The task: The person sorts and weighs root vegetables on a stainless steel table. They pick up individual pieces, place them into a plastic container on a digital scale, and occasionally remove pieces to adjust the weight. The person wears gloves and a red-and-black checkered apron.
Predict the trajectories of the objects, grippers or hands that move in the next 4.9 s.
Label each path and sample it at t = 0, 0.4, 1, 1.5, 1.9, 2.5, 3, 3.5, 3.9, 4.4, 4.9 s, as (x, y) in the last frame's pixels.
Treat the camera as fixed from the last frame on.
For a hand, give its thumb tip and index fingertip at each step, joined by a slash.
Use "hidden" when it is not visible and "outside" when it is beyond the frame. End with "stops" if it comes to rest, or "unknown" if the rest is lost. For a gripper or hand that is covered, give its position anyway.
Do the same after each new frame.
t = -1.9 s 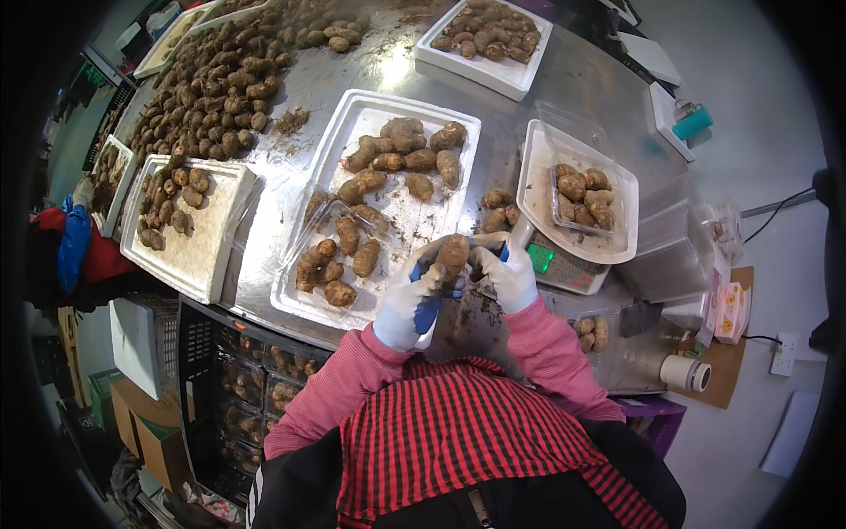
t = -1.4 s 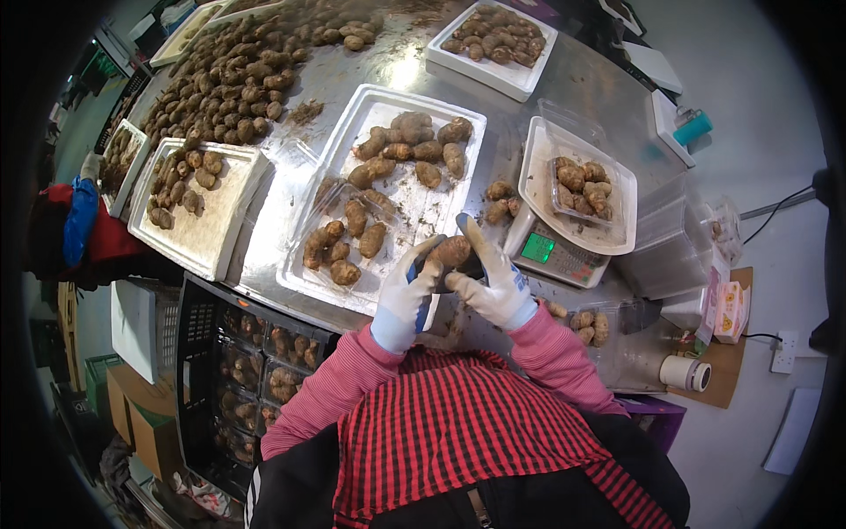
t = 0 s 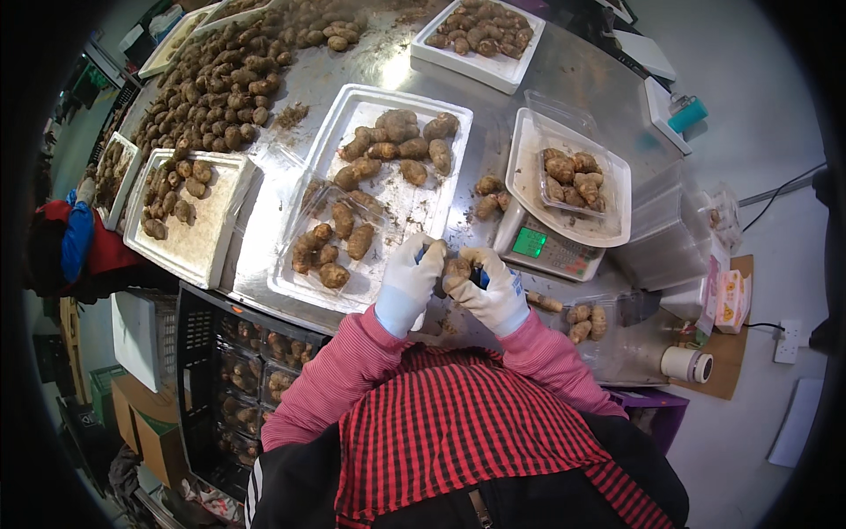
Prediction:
oval brown taro root: (456, 271) (467, 263) (446, 291) (472, 268) (472, 289) (464, 287) (490, 284) (506, 294) (539, 322) hidden hidden
left hand: (440, 248)/(447, 250) (436, 258)/(445, 238) (435, 254)/(442, 257) (445, 280)/(450, 272) (425, 261)/(431, 266) (447, 257)/(450, 253) (468, 266)/(478, 265) (509, 300)/(495, 271) (469, 276)/(473, 276) (368, 247)/(368, 229) (294, 260)/(282, 249)
right hand: (447, 283)/(454, 260) (477, 280)/(484, 240) (445, 321)/(447, 261) (478, 280)/(477, 242) (476, 314)/(474, 258) (469, 301)/(466, 259) (493, 303)/(500, 260) (499, 313)/(515, 273) (533, 338)/(541, 304) (539, 274)/(540, 260) (375, 181)/(371, 158)

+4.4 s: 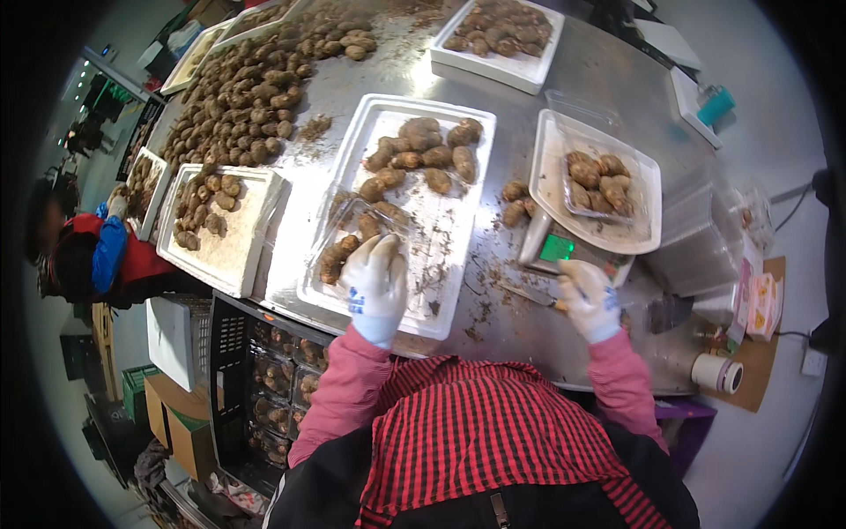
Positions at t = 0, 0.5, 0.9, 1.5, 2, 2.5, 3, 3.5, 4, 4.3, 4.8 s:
small taro root with orange patch: (391, 177) (390, 180) (424, 181) (440, 250) (436, 261) (467, 277) (496, 289) (633, 199) stops
left hand: (392, 258)/(392, 242) (323, 270)/(311, 260) (333, 256)/(327, 240) (438, 260)/(445, 242) (407, 262)/(449, 262) (441, 266)/(477, 270) (482, 291)/(503, 285) (492, 290)/(515, 292) (485, 298)/(508, 301) (490, 298)/(511, 301) (482, 209)/(502, 212)
right hand: (566, 282)/(567, 268) (401, 191)/(395, 167) (437, 186)/(426, 194) (482, 238)/(478, 235) (486, 240)/(490, 242) (478, 271)/(468, 246) (494, 305)/(500, 247) (631, 201)/(640, 176) (680, 244)/(680, 234) (682, 260)/(682, 247) (671, 246)/(675, 229)

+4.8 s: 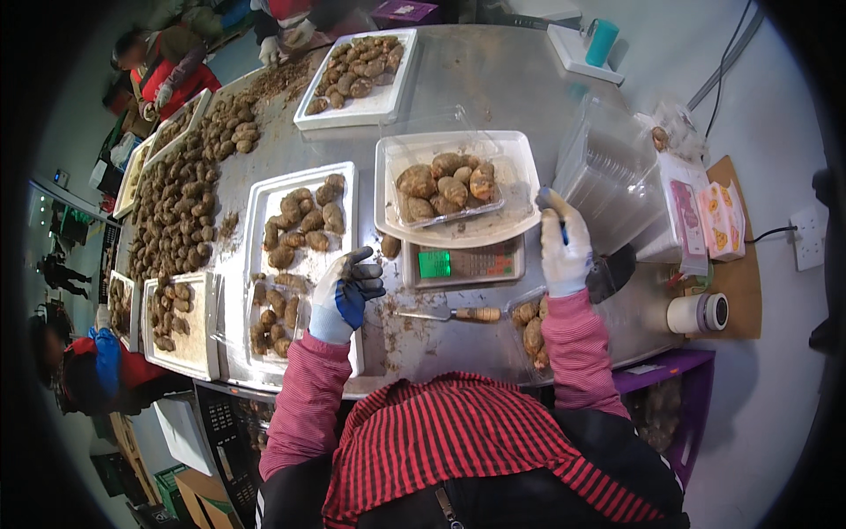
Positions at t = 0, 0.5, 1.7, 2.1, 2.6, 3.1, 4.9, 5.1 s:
clear clamshell box full of taro: (447, 186) (443, 188) (454, 186) (447, 196) (443, 191) (500, 178) hidden hidden
left hand: (339, 257)/(367, 250) (359, 249)/(384, 244) (336, 238)/(360, 230) (389, 101)/(390, 105) (385, 211)/(380, 188) (413, 254)/(413, 238) (491, 337)/(501, 337) (402, 360)/(418, 352)
right hand: (551, 212)/(549, 192) (483, 185)/(486, 160) (508, 144)/(507, 137) (515, 174)/(515, 172) (505, 197)/(499, 190) (586, 266)/(599, 206) (704, 352)/(711, 340) (556, 305)/(551, 292)

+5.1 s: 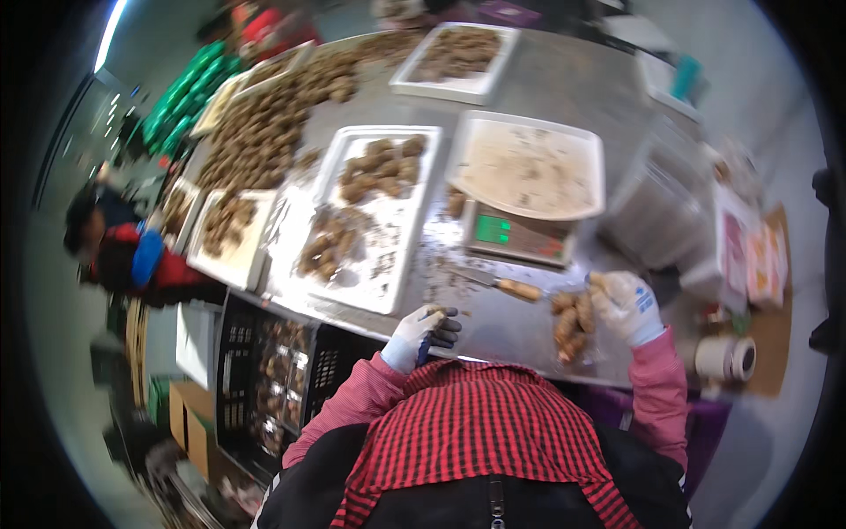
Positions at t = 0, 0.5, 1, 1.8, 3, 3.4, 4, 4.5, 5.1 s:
clear clamshell box partly filled with taro: (330, 249) (334, 248) (395, 196) (526, 168) stops
long curved taro root: (355, 215) (355, 215) (355, 215) (368, 211) (369, 240) (370, 249) (369, 255) (357, 257) (382, 244)
left hand: (436, 310)/(453, 310) (332, 276)/(317, 266) (377, 250)/(362, 221) (365, 226)/(362, 210) (361, 256)/(364, 239) (364, 256)/(387, 245) (366, 261)/(383, 257) (366, 245)/(372, 245) (376, 260)/(388, 263)
right hand: (594, 291)/(593, 280) (367, 224)/(383, 210) (461, 181)/(462, 175) (510, 173)/(513, 157) (386, 232)/(390, 228) (388, 239)/(393, 231) (369, 255)/(385, 243) (364, 264)/(381, 240) (405, 243)/(408, 229)

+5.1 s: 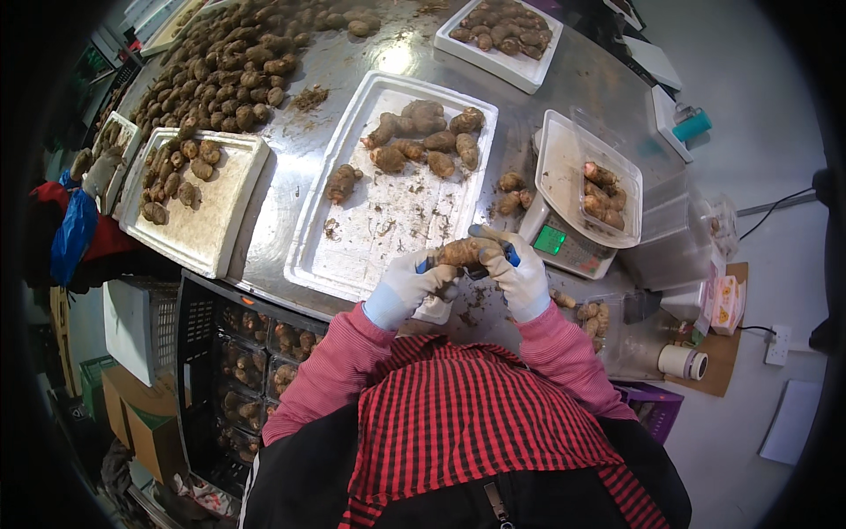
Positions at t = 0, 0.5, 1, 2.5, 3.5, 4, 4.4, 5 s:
long curved taro root: (467, 251) (470, 249) (467, 259) (598, 325) stops
plump knobbly taro root: (341, 183) (341, 183) (341, 183) (341, 183) (423, 249) (431, 259) (442, 261) (483, 267)
left hand: (452, 268)/(459, 270) (438, 256)/(435, 230) (455, 277)/(447, 242) (491, 293)/(497, 275) (392, 246)/(442, 251) (400, 250)/(453, 268) (419, 261)/(454, 256) (474, 292)/(462, 242)
right hand: (489, 251)/(482, 231) (489, 254)/(485, 228) (501, 239)/(497, 234) (609, 333)/(614, 330) (454, 235)/(452, 209) (477, 233)/(466, 226) (482, 250)/(469, 242) (495, 284)/(504, 239)

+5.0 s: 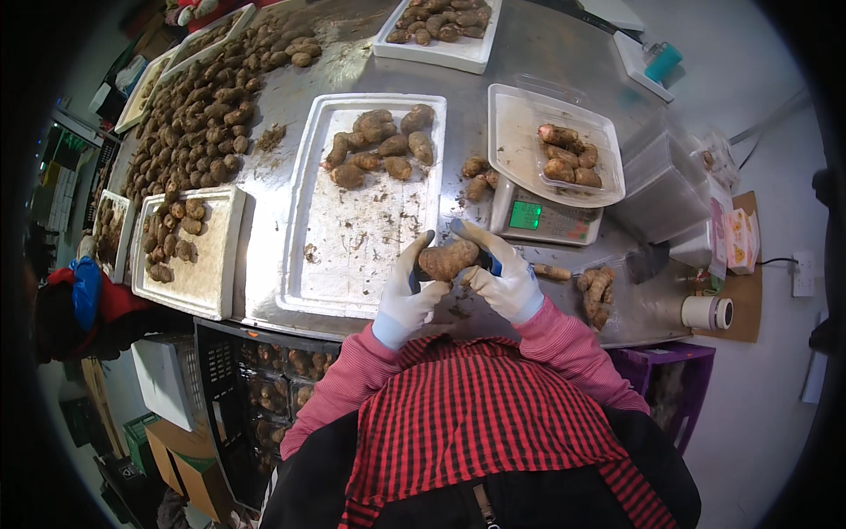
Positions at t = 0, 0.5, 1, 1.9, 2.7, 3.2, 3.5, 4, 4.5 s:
plump knobbly taro root: (447, 259) (469, 265) (489, 250) (580, 150) stops
egg-shaped brown taro root: (348, 176) (348, 176) (348, 176) (353, 181) (427, 247) (442, 259) (461, 271) (462, 270) (481, 258)
left hand: (448, 286)/(429, 238) (459, 282)/(459, 231) (486, 261)/(484, 229) (353, 198)/(346, 167) (402, 241)/(445, 234) (420, 259)/(452, 244) (450, 274)/(480, 260) (448, 282)/(474, 247) (464, 285)/(456, 240)
right hand: (463, 273)/(465, 227) (502, 277)/(490, 233) (513, 261)/(513, 223) (483, 194)/(474, 178) (444, 238)/(449, 238) (474, 253)/(466, 234) (474, 253)/(470, 246) (505, 224)/(492, 220) (490, 278)/(488, 236)

